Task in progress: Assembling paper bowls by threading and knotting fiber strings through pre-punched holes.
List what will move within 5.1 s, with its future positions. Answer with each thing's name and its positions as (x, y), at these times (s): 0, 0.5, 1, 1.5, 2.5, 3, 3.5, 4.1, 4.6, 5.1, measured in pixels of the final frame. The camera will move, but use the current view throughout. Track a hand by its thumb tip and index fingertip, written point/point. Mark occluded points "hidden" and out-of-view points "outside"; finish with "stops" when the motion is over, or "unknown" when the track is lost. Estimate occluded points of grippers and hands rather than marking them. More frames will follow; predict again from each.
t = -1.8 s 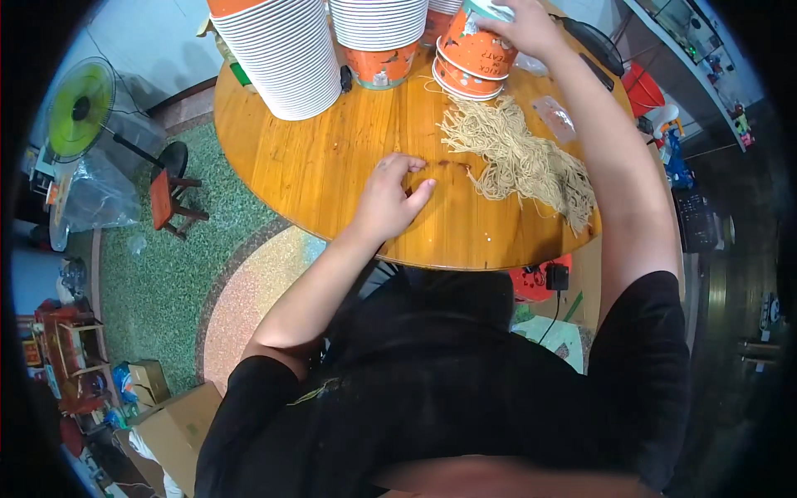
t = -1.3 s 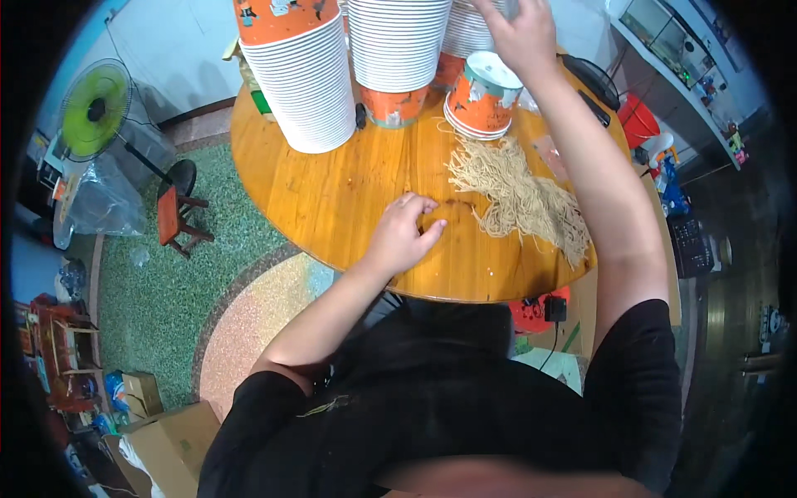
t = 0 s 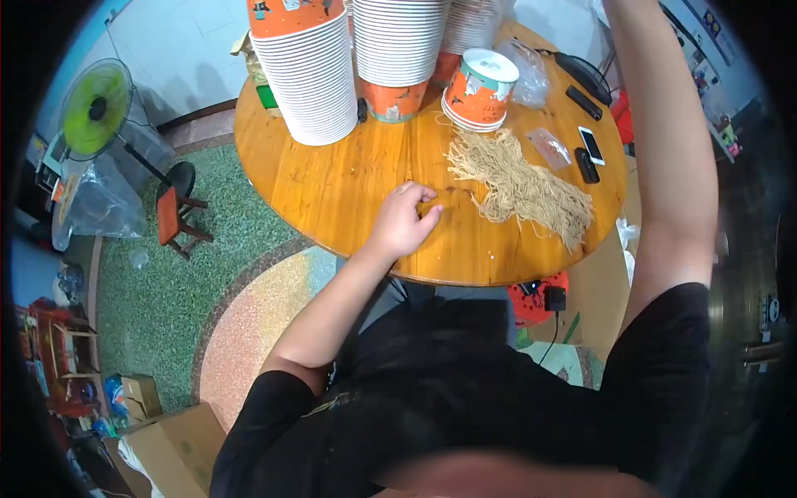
orange paper bowl with white interior: hidden (461, 189) (420, 183) (419, 181) (419, 181) (419, 181) (419, 181) (419, 181) (419, 181) (416, 171)
beige fiber string: hidden hidden hidden hidden (509, 247) (493, 246) (478, 250) (473, 254) (482, 244) (484, 266)
left hand: (439, 208)/(430, 198) (443, 252)/(418, 190) (416, 230)/(416, 217) (429, 259)/(436, 251) (500, 274)/(505, 263) (478, 276)/(478, 271) (450, 293)/(449, 288) (397, 292)/(389, 284) (444, 279)/(440, 275) (487, 202)/(479, 170)

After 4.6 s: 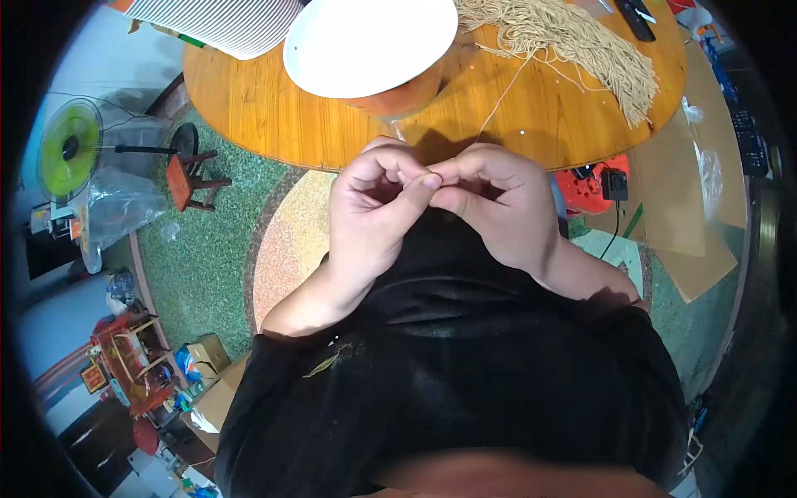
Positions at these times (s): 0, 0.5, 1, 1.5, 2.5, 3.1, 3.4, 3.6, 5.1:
orange paper bowl with white interior: (372, 49) (367, 38) (379, 48) (376, 64) (385, 67) (386, 64) (385, 65) (384, 67) (383, 77)
beige fiber string: (488, 120) (503, 152) (439, 86) (435, 88) (434, 94) (434, 96) (432, 98) (438, 93) (427, 85)
left hand: (435, 184)/(425, 181) (481, 52)/(451, 5) (396, 85)/(405, 64) (386, 99)/(387, 84) (423, 78)/(404, 81) (432, 87)/(399, 80) (426, 89)/(395, 78) (418, 93)/(402, 68) (416, 71)/(425, 74)
right hand: (438, 200)/(435, 178) (543, 80)/(534, 72) (449, 81)/(449, 82) (443, 91)/(448, 95) (445, 94)/(447, 94) (441, 100)/(444, 96) (441, 99)/(444, 95) (446, 99)/(448, 96) (441, 92)/(444, 97)

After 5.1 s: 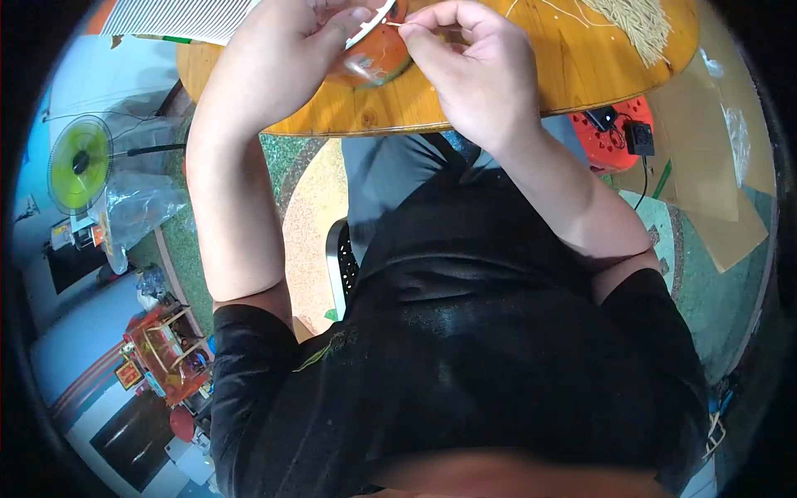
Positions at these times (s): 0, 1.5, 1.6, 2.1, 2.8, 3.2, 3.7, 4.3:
orange paper bowl with white interior: (359, 31) (342, 21) (359, 21) (353, 19) (352, 27) (358, 31) stops
beige fiber string: (394, 25) (375, 16) (388, 20) (411, 32) outside (384, 15) (389, 8) (388, 6)
left hand: (375, 10)/(389, 14) (296, 6)/outside outside (366, 17)/outside (380, 9)/outside (385, 3)/(386, 15) outside/(381, 7) outside/(383, 4)
right hand: (411, 30)/(417, 35) (395, 43)/(395, 40) (404, 44)/(399, 38) (443, 44)/(441, 40) outside outside (402, 25)/(418, 9) (391, 8)/(395, 20)

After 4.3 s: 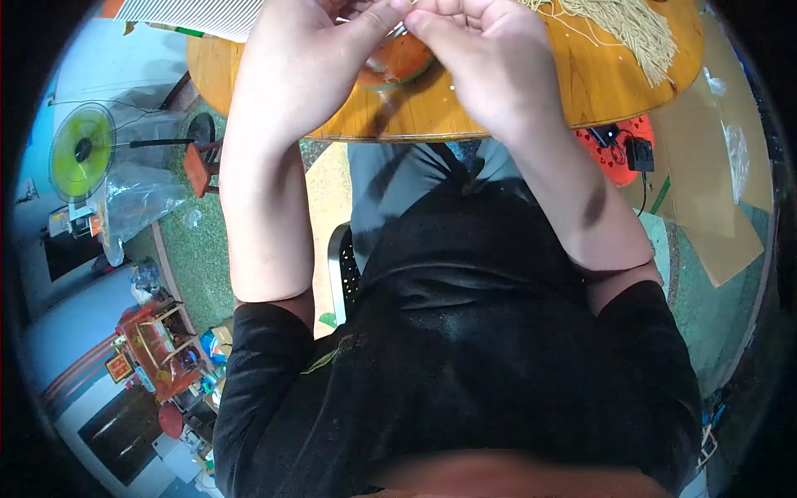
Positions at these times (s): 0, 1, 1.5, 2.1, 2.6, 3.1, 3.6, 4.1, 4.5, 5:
orange paper bowl with white interior: (380, 40) (367, 32) (364, 22) (361, 37) (377, 39) (378, 42) (376, 43) (379, 31) (374, 31) (372, 33)
beige fiber string: (407, 15) (405, 15) (403, 20) (405, 37) (422, 29) (413, 26) (402, 46) (412, 28) (409, 16) (407, 22)
left hand: (401, 3)/(403, 13) (384, 22)/(384, 22) (359, 39)/(363, 29) (378, 75)/(371, 69) (401, 20)/(403, 15) (400, 13)/(402, 15) (406, 15)/(413, 17) (389, 2)/(386, 7) (373, 26)/(375, 6) (401, 27)/(404, 9)
right hand: (410, 18)/(413, 29) (422, 6)/outside (434, 0)/outside (428, 0)/outside (445, 40)/(445, 36) (417, 75)/(413, 65) (426, 47)/(420, 43) (424, 38)/(426, 27) (417, 18)/(427, 3) (414, 21)/outside

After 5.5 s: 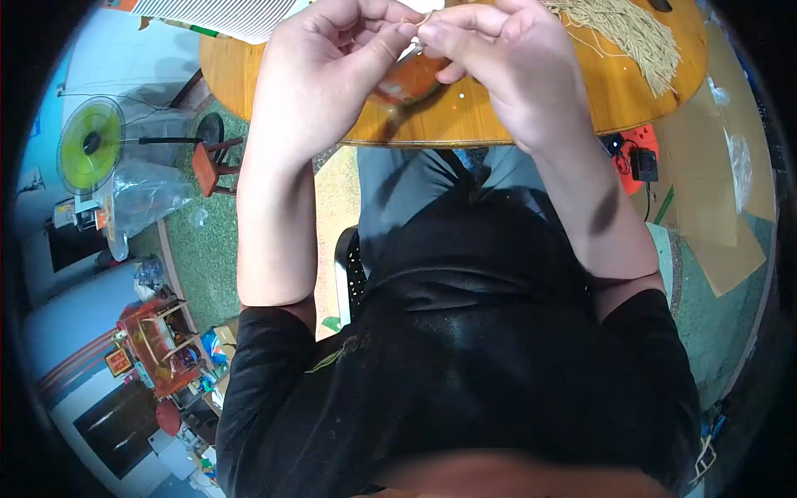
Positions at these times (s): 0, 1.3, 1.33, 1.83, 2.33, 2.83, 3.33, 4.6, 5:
orange paper bowl with white interior: (392, 47) (385, 58) (390, 56) (390, 52) (388, 43) (384, 34) (361, 14) (330, 47) (345, 72)
beige fiber string: (422, 24) (415, 31) (420, 29) (455, 28) (443, 63) (442, 78) (446, 85) outside (486, 5)
left hand: (410, 27)/(415, 28) (396, 45)/(407, 27) (403, 36)/(413, 22) (413, 28)/(422, 36) (407, 22)/(405, 39) (408, 16)/(392, 27) (404, 64)/(412, 42) (285, 112)/(291, 98) (351, 155)/(335, 110)
right hand: (427, 28)/(439, 1) (434, 30)/(448, 6) (436, 30)/(452, 7) (435, 37)/(464, 25) (485, 85)/(528, 45) (475, 81)/(469, 45) (459, 114)/(463, 112) unknown

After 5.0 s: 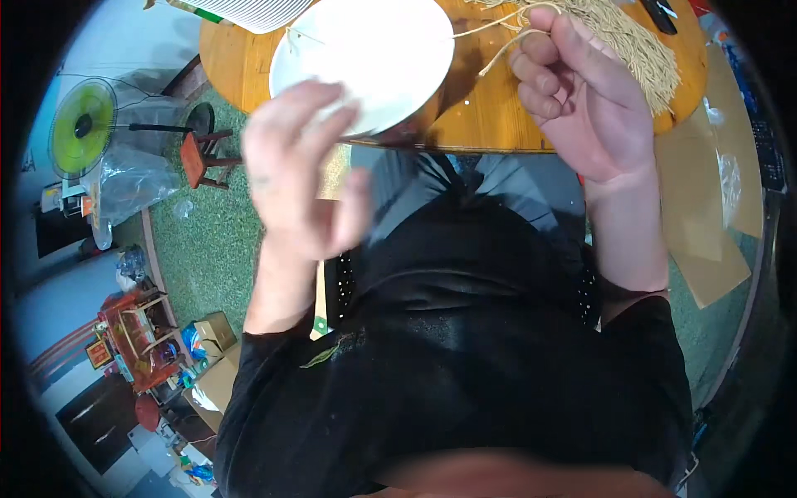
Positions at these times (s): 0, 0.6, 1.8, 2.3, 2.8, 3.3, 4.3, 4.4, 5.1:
orange paper bowl with white interior: (365, 68) (370, 50) (370, 50) (394, 72) (397, 77) (394, 82) (411, 82) stops
beige fiber string: (511, 17) (515, 48) (488, 75) (448, 77) (447, 81) (441, 79) (448, 73) (443, 69) (432, 65)
left hand: (362, 153)/(351, 106) (454, 122)/(455, 79) (402, 103)/(396, 73) (422, 66)/(435, 71) (428, 72)/(438, 76) (422, 84)/(431, 81) (460, 62)/(458, 70) (424, 65)/(424, 67) (418, 61)/(418, 63)
right hand: (561, 22)/(536, 23) (550, 69)/(505, 55) (517, 57)/(510, 59) (456, 96)/(465, 86) (460, 102)/(479, 92) (446, 102)/(465, 97) (465, 80)/(479, 67) (457, 77)/(474, 62) (441, 70)/(458, 55)

